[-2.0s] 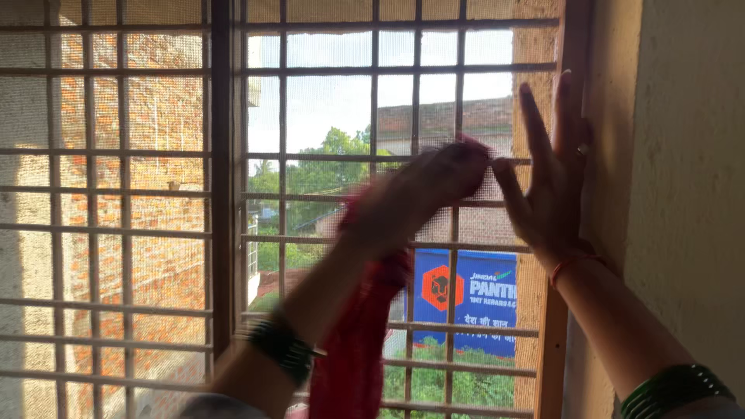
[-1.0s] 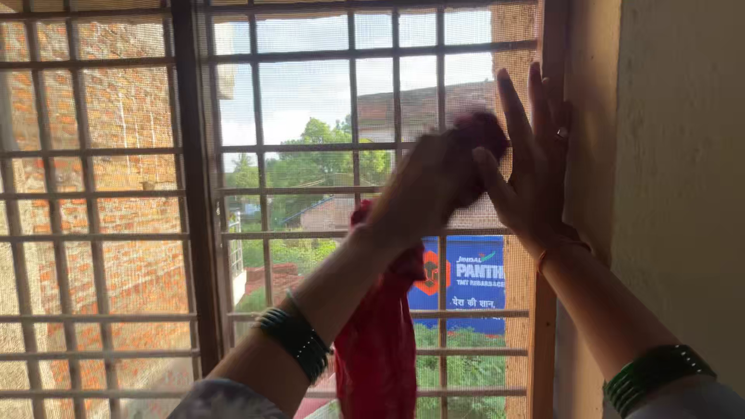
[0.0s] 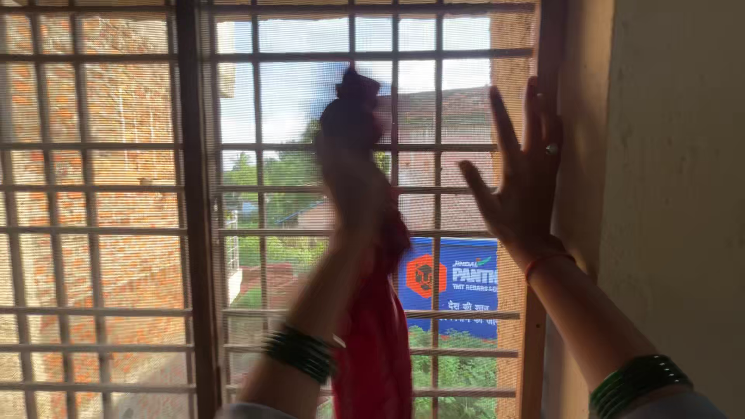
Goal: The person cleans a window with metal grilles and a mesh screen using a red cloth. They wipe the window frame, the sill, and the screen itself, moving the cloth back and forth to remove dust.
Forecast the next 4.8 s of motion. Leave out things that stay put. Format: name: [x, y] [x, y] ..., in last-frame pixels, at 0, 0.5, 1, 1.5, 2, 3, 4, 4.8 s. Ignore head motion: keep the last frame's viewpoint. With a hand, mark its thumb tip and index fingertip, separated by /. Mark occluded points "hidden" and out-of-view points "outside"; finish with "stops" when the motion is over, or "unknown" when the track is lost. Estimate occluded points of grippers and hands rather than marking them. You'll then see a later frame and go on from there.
red cloth: [378, 262] [344, 227] [339, 172] [345, 109] [420, 122] [444, 147] [333, 154] [192, 178]
left hand: [358, 141]/[368, 105] [291, 97]/[293, 57] [289, 4]/outside outside [425, 2]/outside [467, 28]/[479, 1] [287, 52]/[277, 5] [167, 86]/[147, 45]
right hand: [456, 162]/[493, 92] [461, 156]/[492, 98] [446, 69]/[476, 2] [441, 8]/outside [463, 8]/outside outside [434, 41]/outside [98, 63]/outside

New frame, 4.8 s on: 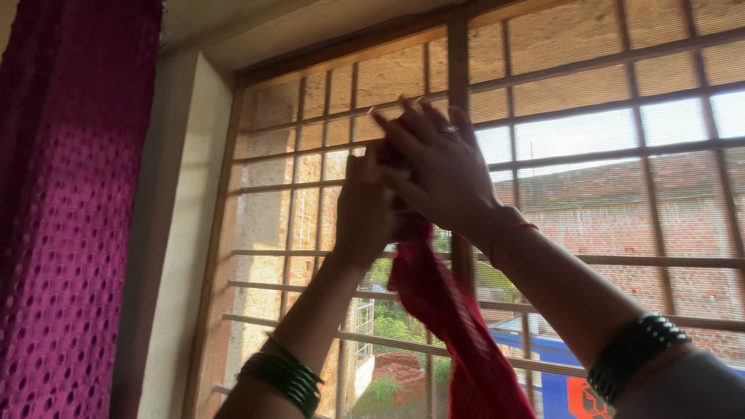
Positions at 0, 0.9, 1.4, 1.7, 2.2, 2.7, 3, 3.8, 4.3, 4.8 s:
red cloth: [428, 279] [309, 295] [296, 366] outside outside outside outside outside outside outside
left hand: [414, 192]/[405, 159] [274, 227]/[249, 213] [261, 278]/[246, 252] outside/[272, 396] outside outside outside outside outside outside
right hand: [379, 179]/[379, 116] [349, 275]/[339, 215] [332, 379]/[322, 319] outside outside outside outside outside outside outside

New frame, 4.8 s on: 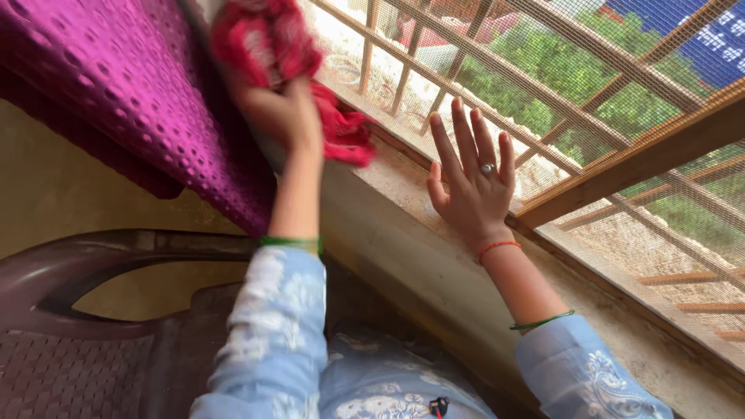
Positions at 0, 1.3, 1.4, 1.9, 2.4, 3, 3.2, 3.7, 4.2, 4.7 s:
red cloth: [285, 64] [364, 97] [397, 115] [393, 119] [383, 108] [426, 145] [339, 94] [376, 108] [423, 127] [522, 199]
left hand: [303, 67]/[248, 51] [382, 104]/[345, 92] [420, 134]/[379, 101] [398, 130]/[342, 92] [389, 123]/[352, 88] [429, 150]/[401, 116] [333, 76]/[282, 55] [364, 101]/[331, 82] [419, 145]/[390, 107] [543, 206]/[485, 167]
right hand: [441, 160]/[434, 113] [429, 160]/[429, 112] [430, 160]/[434, 111] [432, 161]/[432, 115] [435, 162]/[436, 112] [430, 163]/[449, 112] [437, 161]/[436, 112] [436, 164]/[438, 112] [429, 178]/[444, 121] [552, 231]/[615, 185]

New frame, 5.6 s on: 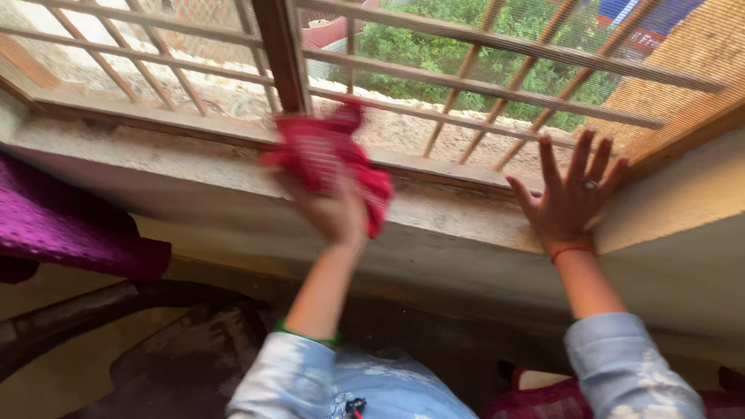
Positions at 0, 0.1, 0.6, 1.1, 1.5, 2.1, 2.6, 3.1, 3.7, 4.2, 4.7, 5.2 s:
red cloth: [326, 157] [313, 159] [540, 167] [606, 171] [446, 170] [500, 176] [455, 191] [489, 194] [465, 204] [510, 176] [424, 158] [434, 142]
left hand: [353, 156]/[310, 153] [333, 152]/[273, 163] [559, 206]/[510, 143] [465, 194]/[450, 112] [430, 158]/[436, 103] [442, 171]/[438, 104] [435, 165]/[435, 105] [443, 173]/[435, 102] [445, 173]/[435, 101] [446, 172]/[438, 103] [437, 163]/[439, 106] [434, 160]/[433, 105]
right hand: [512, 179]/[545, 135] [512, 180]/[545, 136] [565, 199]/[611, 151] [574, 157]/[664, 154] [420, 181]/[445, 159] [482, 182]/[525, 169] [464, 187]/[472, 175] [458, 214]/[488, 190] [466, 214]/[511, 182] [456, 184]/[523, 172] [411, 186]/[425, 167] [424, 172]/[451, 150]

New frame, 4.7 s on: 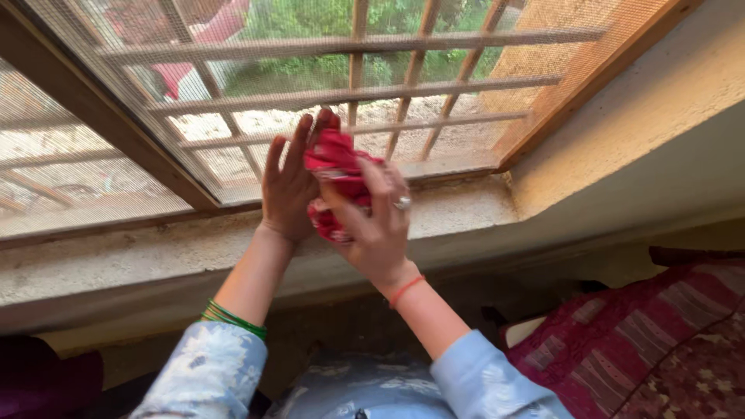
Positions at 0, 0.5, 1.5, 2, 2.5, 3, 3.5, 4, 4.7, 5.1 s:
red cloth: [341, 180] [346, 159] [364, 165] [349, 177] [415, 175] [417, 172] [410, 177] [382, 180] [489, 165] [401, 181]
left hand: [358, 176]/[337, 119] [353, 173]/[331, 119] [363, 187]/[330, 120] [350, 181]/[330, 121] [366, 190]/[332, 120] [359, 176]/[334, 118] stops
right hand: [339, 212]/[345, 193] [346, 193]/[367, 162] [363, 193]/[385, 164] [356, 206]/[365, 183] [391, 199]/[425, 180] [382, 192]/[437, 162] [392, 186]/[436, 157] [367, 203]/[424, 168] [447, 169]/[521, 161] [380, 196]/[428, 165]

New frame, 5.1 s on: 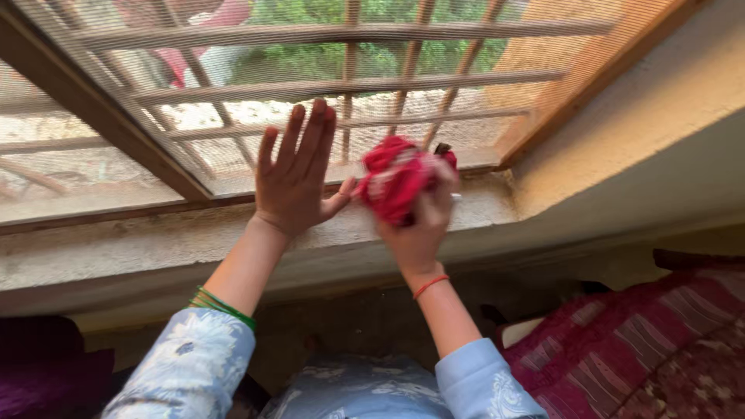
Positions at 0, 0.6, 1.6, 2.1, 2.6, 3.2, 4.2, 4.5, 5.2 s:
red cloth: [399, 178] [464, 176] [500, 171] [499, 167] [516, 161] [451, 164] [418, 164] [507, 168] [400, 173]
right hand: [378, 192]/[427, 162] [426, 183]/[462, 166] [453, 169]/[479, 158] [433, 170]/[471, 155] [453, 170]/[484, 154] [419, 168]/[459, 157] [397, 182]/[446, 161] [466, 166]/[520, 156] [389, 185]/[430, 161]

